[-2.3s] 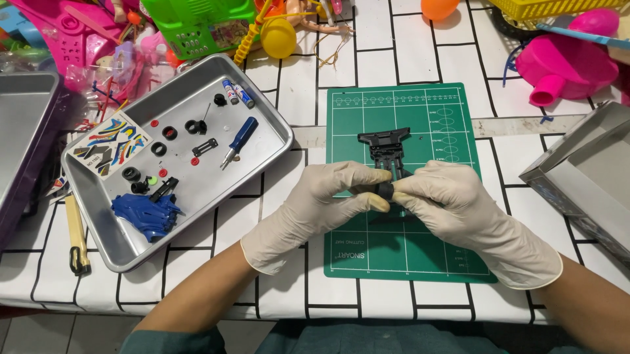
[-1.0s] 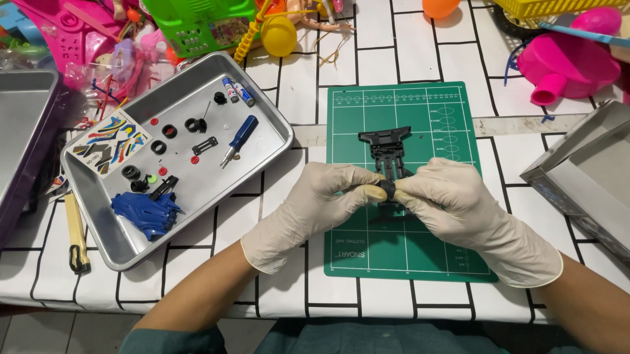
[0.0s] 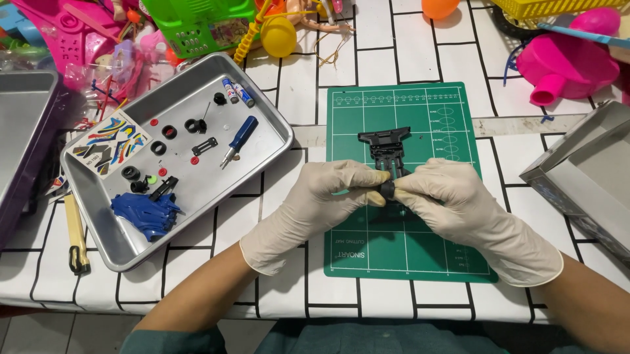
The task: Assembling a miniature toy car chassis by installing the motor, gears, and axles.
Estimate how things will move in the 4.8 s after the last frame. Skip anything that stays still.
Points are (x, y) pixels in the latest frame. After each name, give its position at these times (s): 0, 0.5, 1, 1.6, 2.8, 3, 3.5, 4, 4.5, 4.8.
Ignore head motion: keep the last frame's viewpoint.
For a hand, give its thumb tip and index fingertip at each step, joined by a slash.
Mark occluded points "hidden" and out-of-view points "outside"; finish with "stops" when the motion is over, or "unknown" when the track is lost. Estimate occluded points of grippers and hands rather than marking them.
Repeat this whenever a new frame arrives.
left hand: (385, 197)/(386, 178) (387, 197)/(388, 174) (387, 203)/(391, 183) (387, 191)/(393, 167) (387, 178)/(392, 157) (389, 187)/(389, 167) (389, 196)/(390, 179) (385, 196)/(387, 180) (383, 185)/(392, 165) (384, 187)/(386, 170)
right hand: (397, 187)/(390, 196) (400, 188)/(391, 194) (399, 192)/(393, 203) (405, 186)/(393, 190) (406, 182)/(392, 180) (404, 184)/(393, 187) (397, 189)/(389, 197) (396, 189)/(388, 199) (404, 181)/(395, 186) (402, 179)/(395, 186)

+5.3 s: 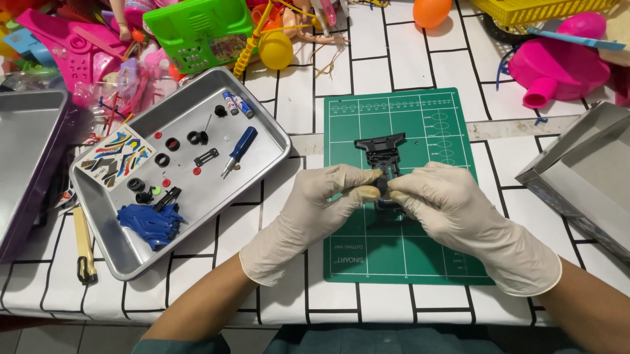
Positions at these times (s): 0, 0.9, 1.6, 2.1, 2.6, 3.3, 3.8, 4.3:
black wheel with metal axle: (382, 184) (382, 186) (377, 174) (387, 193) (410, 168) (433, 148) (461, 144) (441, 191)
small green gear: (156, 190) (156, 190) (156, 190) (156, 190) hidden hidden hidden (382, 194)
left hand: (376, 191)/(378, 175) (378, 190)/(378, 171) (376, 182)/(374, 159) (381, 204)/(381, 158) (225, 127)/(227, 118) (152, 191)/(154, 183) (144, 174)/(142, 167) (368, 203)/(369, 202)
right hand: (393, 184)/(386, 195) (391, 186)/(383, 192) (397, 182)/(386, 172) (388, 202)/(384, 181) (403, 176)/(412, 158) (426, 154)/(436, 130) (452, 151)/(454, 128) (450, 193)/(442, 186)

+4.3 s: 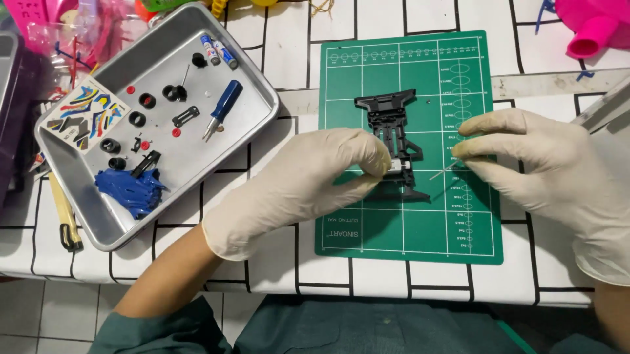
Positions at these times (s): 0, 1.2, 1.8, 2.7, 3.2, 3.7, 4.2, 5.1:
black wheel with metal axle: (457, 162) (447, 164) (445, 165) (440, 168) (438, 167) (437, 168) (435, 167) (429, 164)
small green gear: (387, 169) (407, 169) hidden hidden hidden hidden (400, 166) hidden
left hand: (369, 178)/(370, 179) (407, 173)/(409, 164) (399, 162)/(400, 166) (406, 170)/(407, 170) (403, 165)/(401, 167) (400, 166)/(406, 166) (395, 187)/(400, 155) (392, 197)/(395, 162)
right hand: (467, 164)/(459, 156) (463, 164)/(452, 152) (462, 165)/(452, 156) (455, 167)/(444, 158) (454, 168)/(443, 158) (452, 167)/(442, 158) (451, 164)/(441, 159) (447, 164)/(435, 156)

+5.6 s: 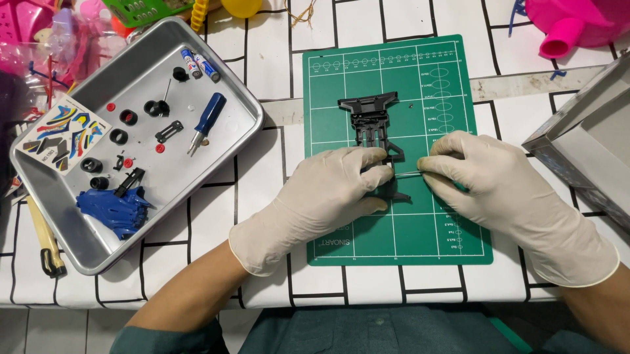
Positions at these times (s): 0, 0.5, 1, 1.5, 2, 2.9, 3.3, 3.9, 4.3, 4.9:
black wheel with metal axle: (416, 173) (408, 176) (405, 176) (404, 176) (401, 175) stops
left hand: (384, 207)/(386, 170) (382, 205)/(389, 169) (379, 206)/(387, 174) (378, 206)/(384, 172) (378, 204)/(383, 171) (376, 206)/(380, 174) (376, 206)/(378, 172) (374, 205)/(377, 171) (375, 204)/(377, 171) (344, 156)/(326, 127)
right hand: (426, 171)/(421, 164) (422, 173)/(416, 170) (415, 177)/(410, 173) (416, 170)/(411, 171) (416, 170)/(408, 173) (408, 171)/(402, 171) (405, 172)/(401, 172) (403, 171)/(398, 172) (404, 174)/(399, 171) (406, 177)/(400, 172)

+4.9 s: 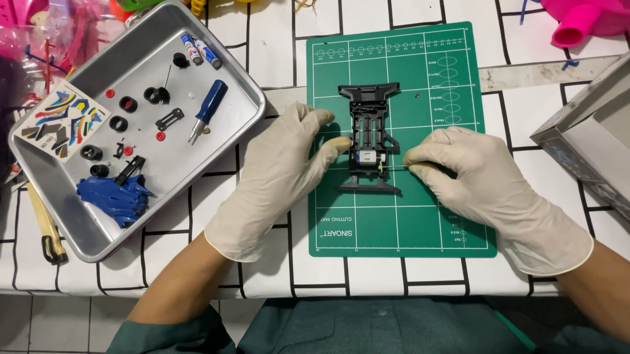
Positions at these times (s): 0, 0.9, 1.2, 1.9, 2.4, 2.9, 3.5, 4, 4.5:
black toy car chassis with motor: (369, 139) (373, 123) (372, 125) (378, 135) (379, 136) (377, 135) (377, 130) (380, 129) (382, 129)
black wheel with metal axle: (402, 168) (399, 166) (398, 168) (395, 177) (390, 182) (386, 180) (390, 174) (390, 174) (396, 173)
left hand: (347, 145)/(329, 115) (372, 165)/(352, 128) (380, 172)/(371, 124) (379, 176)/(373, 130) (376, 181)/(374, 135) (376, 177)/(373, 135) (379, 173)/(373, 128) (386, 173)/(376, 132) (383, 171)/(378, 122)
right hand: (410, 167)/(404, 162) (409, 163)/(407, 159) (408, 164)/(406, 162) (406, 177)/(404, 180) (401, 186)/(393, 185) (397, 183)/(389, 184) (400, 174)/(393, 189) (395, 172)/(396, 193) (400, 174)/(411, 191)

